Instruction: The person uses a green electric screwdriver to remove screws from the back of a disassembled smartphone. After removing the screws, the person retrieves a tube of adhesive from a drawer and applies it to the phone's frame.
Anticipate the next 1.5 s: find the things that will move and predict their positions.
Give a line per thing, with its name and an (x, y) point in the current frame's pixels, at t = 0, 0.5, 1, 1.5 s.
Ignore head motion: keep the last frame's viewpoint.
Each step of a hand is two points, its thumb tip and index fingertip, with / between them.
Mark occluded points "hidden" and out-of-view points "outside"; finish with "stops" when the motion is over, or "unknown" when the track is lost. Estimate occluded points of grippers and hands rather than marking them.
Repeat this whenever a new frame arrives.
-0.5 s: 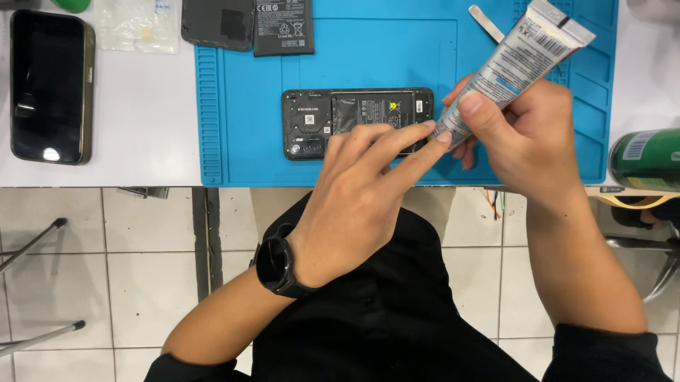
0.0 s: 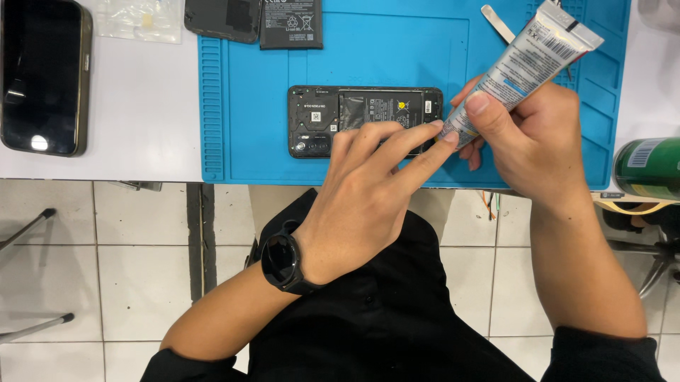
silver adhesive tube: (521, 70) (517, 72) (511, 72) (496, 72)
left hand: (392, 163)/(451, 139) (389, 166)/(448, 141) (379, 168)/(442, 140) (379, 167)/(430, 141)
right hand: (469, 95)/(456, 109) (465, 96)/(453, 113) (458, 94)/(447, 117) (444, 95)/(437, 121)

